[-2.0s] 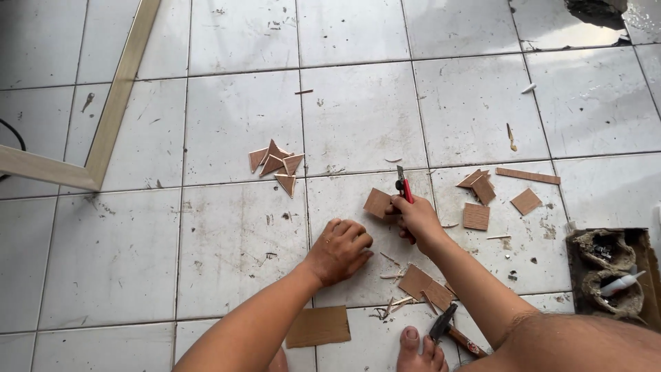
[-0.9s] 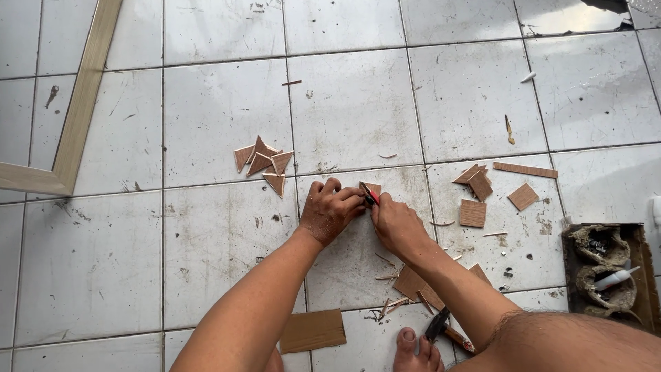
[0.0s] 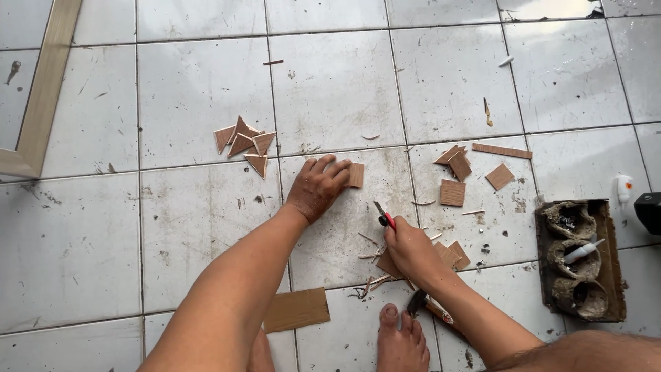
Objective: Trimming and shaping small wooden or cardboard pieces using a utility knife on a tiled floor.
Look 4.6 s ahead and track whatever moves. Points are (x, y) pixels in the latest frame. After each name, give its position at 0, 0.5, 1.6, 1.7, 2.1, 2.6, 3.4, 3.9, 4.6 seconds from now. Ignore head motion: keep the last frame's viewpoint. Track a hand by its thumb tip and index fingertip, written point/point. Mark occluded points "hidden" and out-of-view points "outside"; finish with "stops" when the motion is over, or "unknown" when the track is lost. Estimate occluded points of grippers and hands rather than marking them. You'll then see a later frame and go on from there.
red utility knife: (386, 218) (378, 181) (360, 185) (368, 194) (388, 210) (389, 176) (382, 182) (368, 206) (364, 201)
brown plywood piece: (353, 175) (353, 174) (349, 168) (351, 169) (353, 167) (353, 190) (356, 188) (344, 187) (343, 186)
brown plywood triangle: hidden hidden hidden hidden hidden (368, 202) (389, 200) (404, 199) (404, 199)
left hand: (351, 179)/(348, 172) (338, 182)/(343, 165) (341, 172)/(336, 167) (341, 173)/(338, 166) (349, 170)/(347, 167) (350, 193)/(352, 188) (350, 179)/(357, 195) (334, 185)/(342, 193) (333, 187)/(341, 193)
right hand: (390, 228)/(393, 236) (376, 193)/(377, 203) (363, 195)/(371, 202) (370, 206)/(378, 213) (383, 222)/(388, 226) (374, 198)/(381, 183) (360, 195)/(366, 192) (367, 207)/(377, 221) (363, 202)/(374, 217)

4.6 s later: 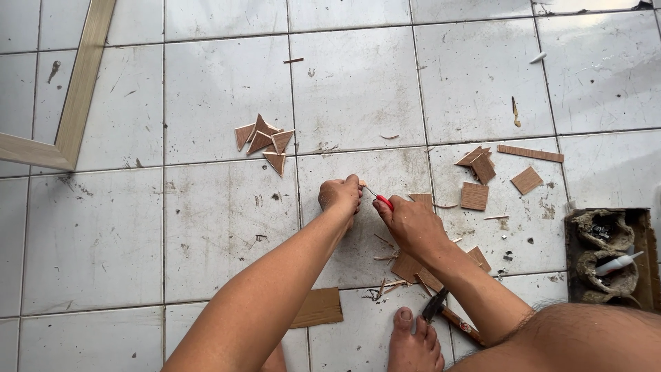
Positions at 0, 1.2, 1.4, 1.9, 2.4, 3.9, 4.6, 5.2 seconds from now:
red utility knife: (381, 200) (397, 180) (386, 191) (377, 200) (374, 196) (375, 193) (384, 177) (410, 189)
brown plywood piece: (360, 184) (374, 185) (357, 182) (354, 180) (353, 176) (351, 183) (358, 191) (367, 165)
left hand: (350, 184)/(358, 190) (378, 182)/(379, 198) (359, 182)/(357, 194) (346, 178)/(348, 192) (346, 178)/(351, 190) (344, 182)/(350, 192) (356, 188)/(350, 203) (357, 155)/(357, 174)
right hand: (380, 202)/(391, 217) (380, 185)/(384, 200) (376, 196)/(384, 214) (376, 202)/(387, 213) (370, 197)/(385, 210) (374, 180)/(378, 210) (376, 171)/(378, 193) (401, 187)/(404, 192)

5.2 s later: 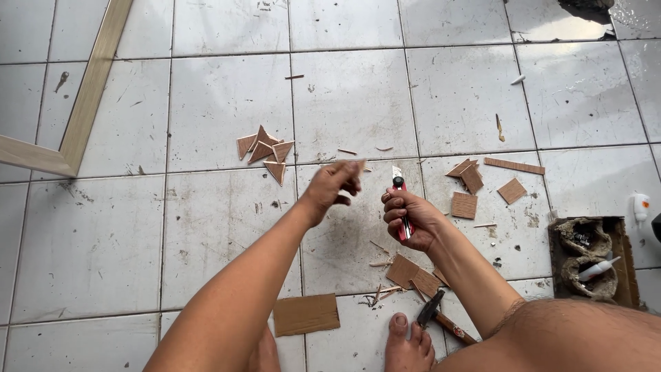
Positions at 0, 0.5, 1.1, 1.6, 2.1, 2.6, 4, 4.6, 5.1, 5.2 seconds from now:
red utility knife: (400, 192) (462, 207) (415, 185) (376, 201) (376, 207) (366, 201) (377, 205) (367, 206) (373, 205) (373, 202)
brown plywood piece: (360, 166) (236, 122) stops
brown plywood triangle: (414, 205) (414, 205) (383, 193) (352, 190) stops
left hand: (351, 158)/(350, 176) (367, 147)/(355, 134) (391, 203)/(373, 203) (350, 189)/(347, 201) (348, 189)/(345, 200) (348, 189)/(341, 201) (345, 187)/(349, 195) stops
right hand: (391, 190)/(394, 195) (448, 215)/(456, 208) (393, 195)/(397, 196) (378, 197)/(378, 215) (371, 208)/(381, 221) (364, 200)/(375, 213) (371, 205)/(379, 220) (367, 209)/(378, 224) (367, 203)/(377, 218) (368, 203)/(378, 217)

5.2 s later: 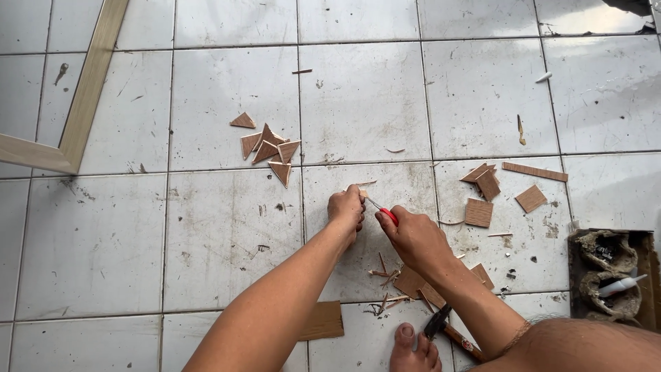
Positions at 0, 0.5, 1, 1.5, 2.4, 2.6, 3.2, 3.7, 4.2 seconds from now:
red utility knife: (386, 214) (385, 215) (385, 212) (382, 210) (387, 186) (383, 184) (388, 218) (381, 215) (380, 213)
right hand: (382, 216)/(391, 230) (379, 215)/(390, 229) (377, 212)/(390, 227) (380, 204)/(390, 222) (366, 203)/(370, 198) (370, 200)/(371, 200) (382, 215)/(393, 238) (376, 213)/(384, 235) (376, 211)/(385, 231)

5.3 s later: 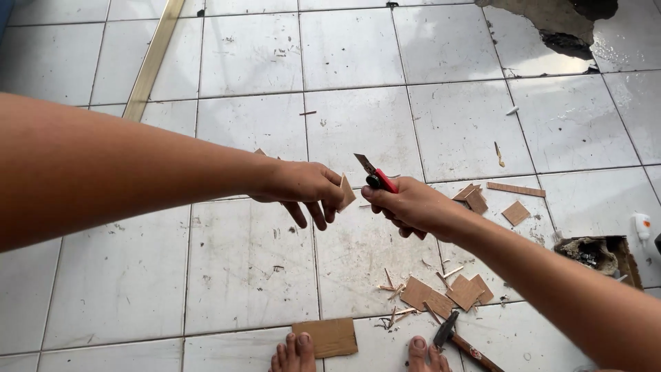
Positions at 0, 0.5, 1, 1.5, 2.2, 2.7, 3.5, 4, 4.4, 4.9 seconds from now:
red utility knife: (380, 180) (421, 157) (517, 234) (498, 279) (432, 186) (395, 179) (372, 184) (379, 206) (391, 242) (421, 195)
brown plywood square: (464, 292) (464, 292) (464, 292) (484, 288) (406, 196) (367, 199) (364, 184) (374, 190) (377, 191) (370, 222)
bunch of plywood triangles: hidden (284, 177) (301, 245) (270, 224) stops
left hand: (341, 208)/(334, 212) (286, 154)/(278, 150) (324, 231)/(325, 215) (426, 208)/(420, 176) (342, 216)/(339, 183) (338, 209)/(345, 192) (364, 196)/(358, 191) (367, 197)/(357, 190) (371, 199)/(365, 189) (374, 229)/(372, 202)
right hand: (370, 195)/(378, 212) (417, 164)/(427, 175) (494, 241)/(504, 247) (479, 304)/(493, 276) (415, 194)/(418, 188) (388, 182)/(387, 189) (372, 193)/(378, 195) (379, 213)/(385, 221) (392, 253)/(395, 260) (410, 201)/(412, 201)

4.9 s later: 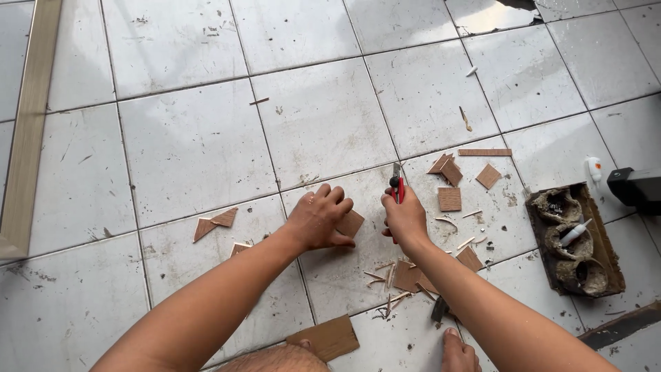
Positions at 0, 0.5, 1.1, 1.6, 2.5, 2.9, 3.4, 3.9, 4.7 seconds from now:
red utility knife: (398, 187) (399, 186) (376, 175) (358, 189) (347, 190) (365, 223) (386, 186) (379, 176) (387, 183)
brown plywood square: (349, 223) (361, 184) (349, 182) (344, 188) (342, 190) (349, 194) (353, 198) (358, 198) (349, 208)
left hand: (355, 229)/(347, 202) (359, 198)/(357, 174) (337, 186)/(337, 200) (337, 194)/(333, 190) (342, 198)/(329, 194) (345, 200)/(332, 195) (344, 185)/(351, 185) (353, 199)/(352, 198) (350, 202)/(349, 201)
right hand: (388, 196)/(389, 194) (385, 196)/(387, 193) (361, 186)/(365, 180) (361, 195)/(361, 204) (352, 201)/(359, 205) (370, 233)/(376, 239) (372, 201)/(378, 188) (365, 193)/(370, 185) (377, 193)/(376, 187)

